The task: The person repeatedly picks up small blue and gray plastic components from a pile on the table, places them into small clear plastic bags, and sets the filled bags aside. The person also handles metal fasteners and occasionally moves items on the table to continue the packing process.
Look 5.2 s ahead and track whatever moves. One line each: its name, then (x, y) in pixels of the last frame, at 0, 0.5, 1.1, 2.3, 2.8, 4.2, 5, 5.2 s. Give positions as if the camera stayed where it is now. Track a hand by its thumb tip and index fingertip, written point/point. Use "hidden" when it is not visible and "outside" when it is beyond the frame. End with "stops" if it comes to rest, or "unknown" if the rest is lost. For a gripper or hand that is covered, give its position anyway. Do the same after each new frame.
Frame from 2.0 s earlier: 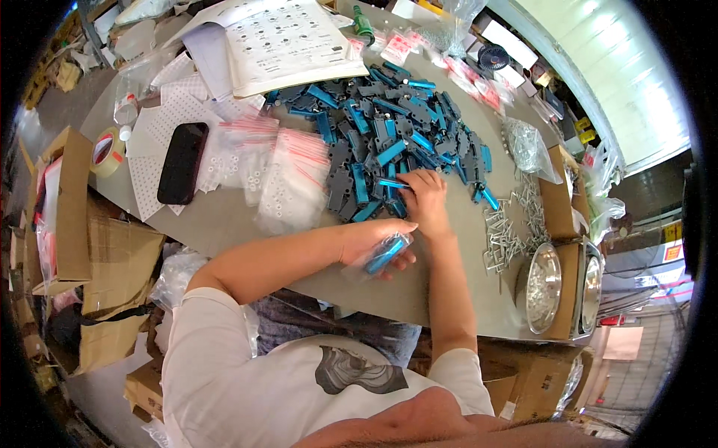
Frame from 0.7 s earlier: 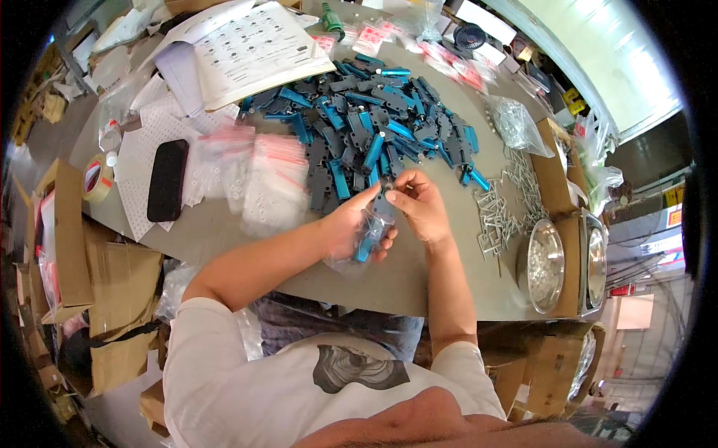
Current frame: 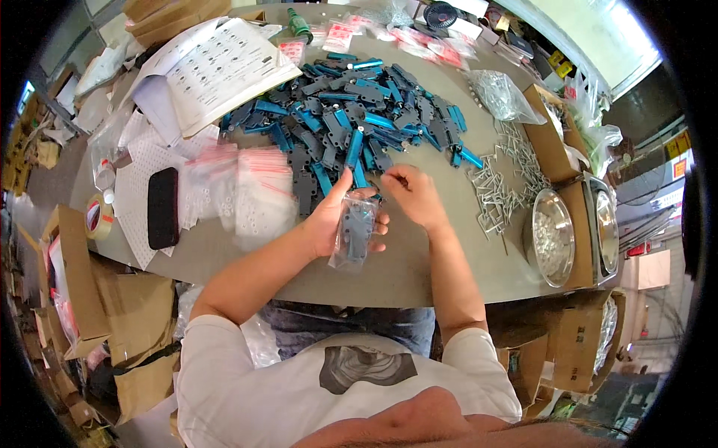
clear zip bag: (353, 234) (360, 244) (354, 232) (360, 230) (363, 239) (357, 234) (363, 210) (362, 209)
blue and gray plastic component: hidden (383, 184) (396, 174) (401, 188) (383, 189) (368, 206) (361, 206) (358, 206)
left hand: (352, 175)/(383, 196) (376, 238)/(377, 219) (372, 229)/(367, 196) (374, 229)/(371, 184) (373, 211)/(382, 197) (351, 174)/(385, 200) (377, 222)/(379, 199) (378, 220)/(380, 200)
right hand: (379, 189)/(381, 180) (387, 195)/(386, 172) (410, 163)/(406, 160) (400, 186)/(408, 169) (397, 177)/(397, 157) (381, 199)/(373, 182) (384, 209)/(387, 194) (379, 210)/(380, 198)

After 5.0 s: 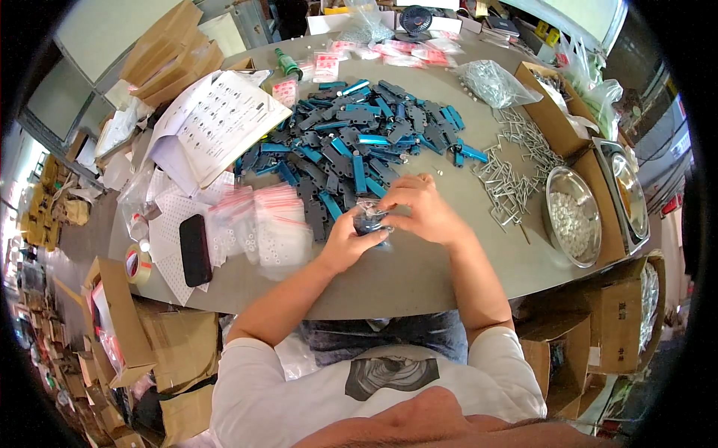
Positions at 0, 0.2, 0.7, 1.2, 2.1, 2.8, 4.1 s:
clear zip bag: (370, 226) (369, 226) (367, 228) (378, 227) (385, 232) (384, 232) (389, 238)
metal hex key: hidden hidden hidden hidden (499, 212) (401, 217) hidden
left hand: (386, 235)/(385, 213) (387, 234)/(387, 214) (383, 235)/(383, 215) (388, 237)/(388, 219) (396, 242)/(393, 222) (396, 244)/(393, 223) (398, 251)/(396, 220)
right hand: (388, 222)/(387, 208) (384, 224)/(381, 212) (384, 230)/(379, 219) (433, 223)/(429, 205) (501, 222)/(501, 211) (411, 214)/(404, 205) (412, 232)/(411, 225)

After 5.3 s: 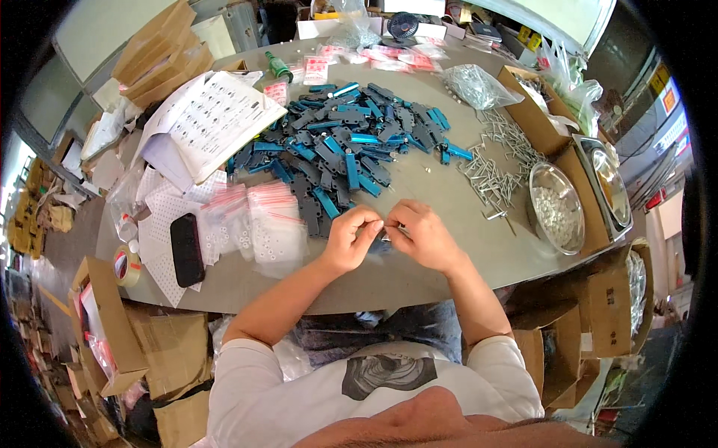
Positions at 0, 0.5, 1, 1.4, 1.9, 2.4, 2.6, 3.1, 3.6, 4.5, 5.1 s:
clear zip bag: (383, 236) (478, 265) hidden hidden hidden hidden hidden hidden hidden hidden hidden
clear zip bag: hidden hidden (300, 255) (322, 288) (383, 236) (388, 254) (394, 263) (385, 235) (375, 246) (371, 243) (373, 257)
blue and gray plastic component: hidden hidden hidden hidden hidden hidden (366, 185) (378, 167) (370, 238) (366, 239) (372, 251)
blue and gray plastic component: hidden hidden hidden hidden hidden hidden hidden hidden hidden (415, 187) (405, 215)
left hand: (379, 222)/(376, 224) (381, 223)/(379, 219) (338, 285)/(313, 254) (344, 316)/(344, 307) (398, 242)/(386, 241) (398, 256)/(395, 238) (403, 253)/(398, 221) (402, 248)/(400, 219) (394, 228)/(401, 222) (379, 211)/(393, 198) (384, 221)/(400, 236)
right hand: (393, 231)/(395, 223) (503, 264)/(508, 266) (551, 288)/(554, 293) (475, 270)/(480, 267) (442, 276)/(446, 269) (398, 273)/(395, 252) (399, 270)/(392, 254) (399, 177)/(394, 162) (385, 203)/(379, 202) (405, 185)/(394, 163) (393, 225)/(386, 219)

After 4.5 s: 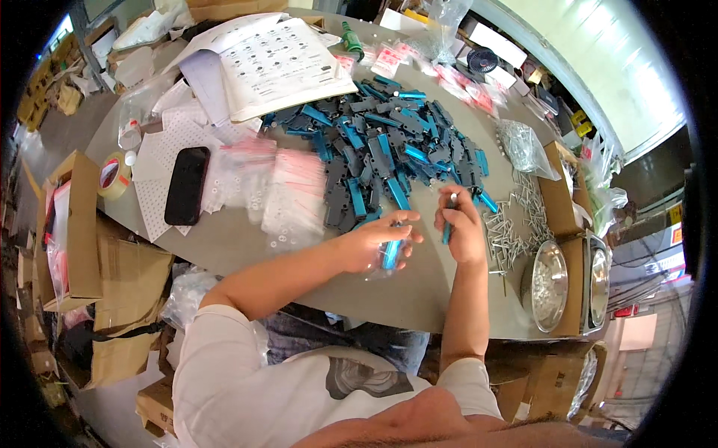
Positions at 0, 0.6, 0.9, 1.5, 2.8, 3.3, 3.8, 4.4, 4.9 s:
clear zip bag: (386, 255) (381, 269) (375, 274) (374, 269) (391, 250) (386, 249) (379, 258) (378, 256) (370, 258)
blue and gray plastic component: (390, 253) (390, 266) (378, 278) (379, 276) hidden hidden hidden hidden hidden
blue and gray plastic component: (448, 221) (428, 242) (433, 228) (395, 238) (382, 258) hidden hidden hidden hidden
blue and gray plastic component: hidden (400, 195) (400, 195) (400, 195) (416, 200) (427, 207) (416, 209) (399, 244) (385, 251)
left hand: (409, 230)/(421, 221) (407, 240)/(413, 259) (400, 230)/(411, 251) (391, 213)/(408, 248) (401, 257)/(413, 235) (396, 228)/(412, 231) (391, 216)/(410, 248) (388, 207)/(409, 243) (384, 202)/(405, 238)
right hand: (439, 214)/(438, 190) (414, 247)/(407, 238) (445, 203)/(431, 205) (410, 225)/(408, 218) (432, 204)/(432, 200) (425, 217)/(431, 183) (426, 200)/(422, 192) (408, 222)/(409, 219) (399, 245)/(404, 234)

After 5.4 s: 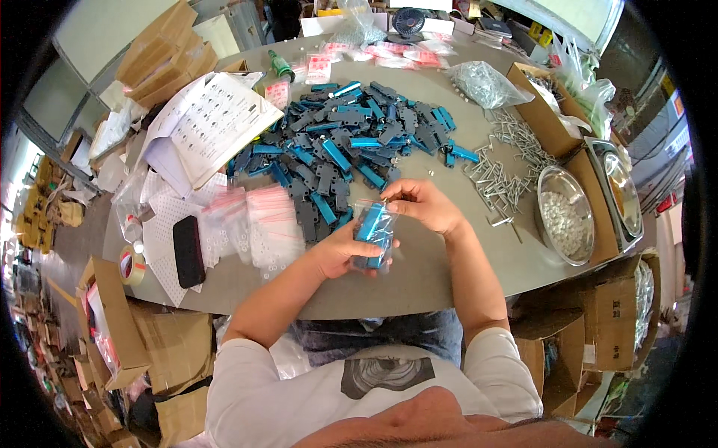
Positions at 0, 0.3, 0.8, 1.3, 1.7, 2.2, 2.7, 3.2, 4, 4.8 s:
clear zip bag: (371, 237) (375, 236) (369, 231) (366, 231) (370, 230) (376, 235) (379, 241) (381, 243) (382, 230) (390, 241)
metal hex key: hidden hidden hidden hidden hidden (496, 218) (400, 214) (395, 228) hidden hidden
left hand: (380, 249)/(389, 220) (384, 251)/(391, 228) (379, 238)/(384, 222) (376, 236)/(381, 220) (379, 239)/(383, 214) (386, 245)/(392, 219) (382, 257)/(395, 228) (384, 258)/(397, 229) (384, 234)/(388, 220) (380, 229)/(380, 228)
right hand: (390, 209)/(382, 200) (393, 227)/(374, 221) (390, 232)/(379, 215) (386, 230)/(381, 215) (412, 190)/(403, 172) (500, 229)/(496, 218) (412, 211)/(410, 197) (407, 217)/(405, 213) (401, 229)/(404, 222) (420, 243)/(427, 237)

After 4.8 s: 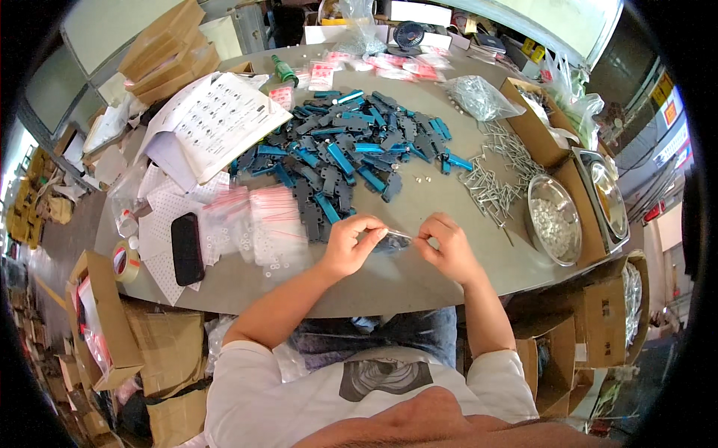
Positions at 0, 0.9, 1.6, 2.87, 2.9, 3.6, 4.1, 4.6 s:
clear zip bag: hidden (295, 262) (398, 279) (395, 243) (397, 243) (379, 246) (380, 258) (375, 253)
blue and gray plastic component: hidden hidden hidden hidden hidden (375, 206) (384, 254) (379, 250)
blue and gray plastic component: hidden hidden hidden hidden hidden (363, 181) (373, 184) (393, 207)
left hand: (383, 230)/(382, 229) (338, 304)/(317, 268) (390, 275)/(392, 270) (407, 263)/(403, 235) (407, 259)/(404, 234) (388, 227)/(395, 218) (393, 238)/(397, 221) (374, 209)/(396, 230)
right hand: (420, 243)/(427, 237) (505, 286)/(511, 282) (431, 296)/(434, 288) (399, 200)/(403, 197) (395, 189)/(403, 185) (383, 200)/(382, 192) (386, 195)/(380, 175) (402, 188)/(397, 191)

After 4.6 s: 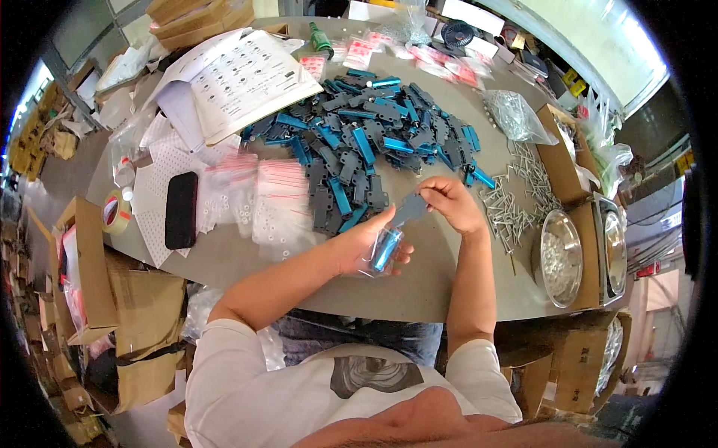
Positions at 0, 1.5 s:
blue and gray plastic component: (385, 251) (387, 265)
blue and gray plastic component: (408, 209) (379, 260)
blue and gray plastic component: (378, 195) (403, 190)
left hand: (389, 207)/(406, 233) (396, 260)/(405, 223)
right hand: (423, 192)/(416, 193) (406, 195)/(402, 182)

